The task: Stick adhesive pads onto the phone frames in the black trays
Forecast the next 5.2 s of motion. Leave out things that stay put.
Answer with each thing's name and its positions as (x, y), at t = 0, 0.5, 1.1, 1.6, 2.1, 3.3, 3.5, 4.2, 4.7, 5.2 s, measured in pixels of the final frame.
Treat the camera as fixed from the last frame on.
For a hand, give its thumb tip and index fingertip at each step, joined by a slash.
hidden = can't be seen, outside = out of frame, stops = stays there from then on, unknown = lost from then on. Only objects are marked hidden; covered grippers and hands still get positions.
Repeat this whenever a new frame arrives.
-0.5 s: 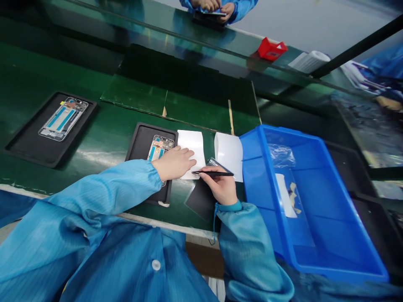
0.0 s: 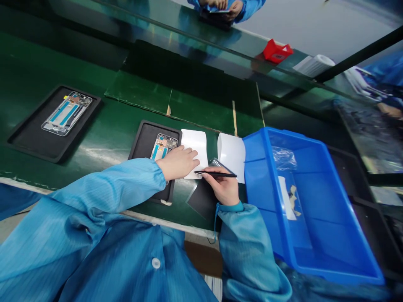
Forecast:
black tweezers: (217, 174) (228, 173) (211, 175) (205, 176) (208, 172) (182, 158) stops
small gray adhesive pad: hidden hidden (176, 176) (175, 174) (179, 168) (161, 157) stops
left hand: (192, 164)/(193, 164) (192, 162)/(196, 163) (174, 173)/(175, 174) (170, 171)/(172, 172) (160, 155)/(159, 155) (150, 166)/(144, 173) (148, 161)/(142, 165) stops
right hand: (203, 174)/(205, 171) (211, 172)/(214, 169) (194, 174)/(198, 170) (188, 174)/(192, 171) (192, 167)/(196, 168) (168, 154)/(170, 157) stops

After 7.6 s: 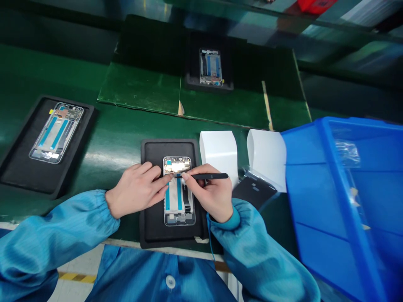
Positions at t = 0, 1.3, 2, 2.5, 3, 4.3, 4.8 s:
black tweezers: (203, 176) (212, 170) (202, 181) (196, 181) (193, 182) (258, 194) (254, 191)
black tray with phone frame: (172, 193) (169, 190) (30, 141) (32, 147) stops
black tray with phone frame: (210, 61) (210, 61) (210, 61) (210, 61) (205, 56) (165, 193) (165, 193)
left hand: (167, 186)/(170, 176) (143, 178)/(134, 176) outside (164, 83)/(152, 84) (172, 59)/(167, 65) (216, 176)/(218, 173) (217, 175)/(218, 172)
right hand: (184, 174)/(187, 175) (195, 167)/(196, 168) (189, 179)/(189, 178) (186, 180)/(186, 180) (184, 181)/(185, 181) (240, 191)/(237, 186) (237, 189)/(235, 183)

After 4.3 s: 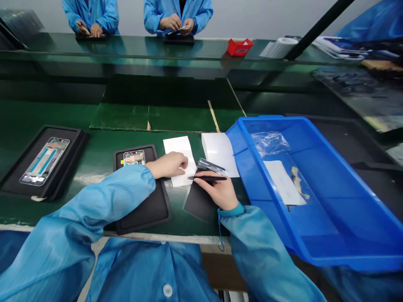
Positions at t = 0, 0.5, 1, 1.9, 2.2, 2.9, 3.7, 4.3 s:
black tweezers: (208, 178) (207, 177) (205, 176) (196, 183) (186, 182) (169, 172) (150, 156) (149, 157)
small gray adhesive pad: hidden hidden hidden (166, 188) (158, 187) (146, 175) (133, 162) (133, 163)
left hand: (181, 171)/(184, 169) (182, 170)/(183, 168) (180, 171)/(183, 169) (165, 186)/(165, 186) (157, 184)/(157, 185) (123, 169)/(126, 167) (125, 168)/(125, 171) (125, 168)/(125, 170)
right hand: (195, 177)/(195, 175) (195, 177)/(196, 174) (194, 178)/(195, 176) (180, 184)/(182, 180) (170, 183)/(172, 180) (156, 171)/(160, 171) (137, 159)/(142, 160) (137, 159)/(141, 160)

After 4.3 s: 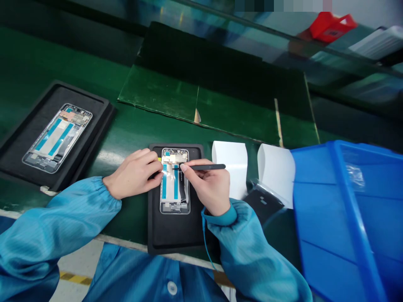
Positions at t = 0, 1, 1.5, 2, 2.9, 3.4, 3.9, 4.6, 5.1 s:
black tweezers: (201, 167) (229, 170) (303, 239) (326, 253) (359, 273) (357, 272) (351, 267) (274, 203) (199, 159)
black pad sheet on clear film: (261, 207) (261, 207) (261, 207) (260, 226) (275, 238) (274, 241) (272, 240) (263, 223) (256, 210)
left hand: (161, 172)/(159, 172) (162, 178)/(171, 169) (159, 182)/(168, 167) (264, 204)/(267, 188) (305, 219)/(294, 215) (300, 221)/(291, 217) (297, 219)/(287, 214) (186, 154)/(189, 150) (163, 163)/(167, 160)
right hand: (183, 165)/(185, 166) (208, 166)/(210, 167) (274, 222)/(275, 218) (304, 235)/(302, 230) (336, 250)/(340, 247) (326, 247)/(344, 251) (326, 243)/(331, 242) (249, 194)/(246, 193) (182, 157)/(183, 159)

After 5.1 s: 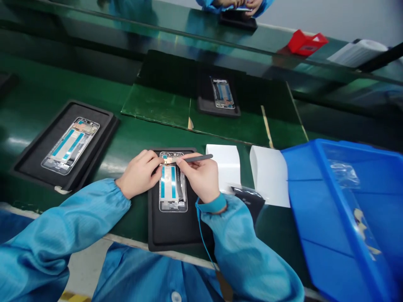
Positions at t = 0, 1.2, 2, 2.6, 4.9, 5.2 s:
black tweezers: (192, 159) (192, 160) (207, 157) (261, 189) (272, 205) (283, 201)
black tray with phone frame: (176, 198) (176, 198) (176, 198) (160, 196) hidden (73, 175)
black tray with phone frame: (218, 92) (218, 92) (218, 92) (218, 92) hidden (151, 177)
left hand: (161, 165)/(165, 163) (161, 166)/(164, 164) (162, 174)/(169, 166) (137, 168)/(129, 173) unknown
right hand: (177, 158)/(179, 160) (176, 159)/(178, 161) (190, 153)/(191, 156) (237, 182)/(237, 181) (267, 201)/(259, 199) (276, 198)/(269, 192)

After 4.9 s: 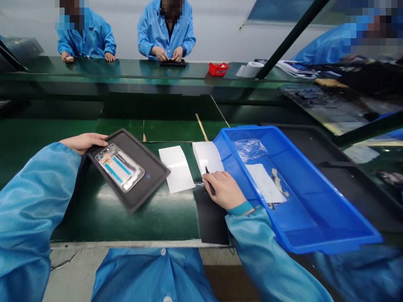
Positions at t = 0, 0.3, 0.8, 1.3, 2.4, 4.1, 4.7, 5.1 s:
black tweezers: (210, 181) (210, 175) (213, 179) (219, 193) outside outside outside (306, 82)
white backing sheet: (176, 169) (176, 169) (186, 164) (183, 175) hidden hidden hidden hidden
sheet of gray adhesive pads: hidden hidden hidden hidden outside outside hidden (264, 144)
right hand: (205, 179)/(203, 181) (206, 174)/(202, 172) (200, 182)/(203, 175) (205, 192)/(209, 185) outside/(377, 130) outside unknown

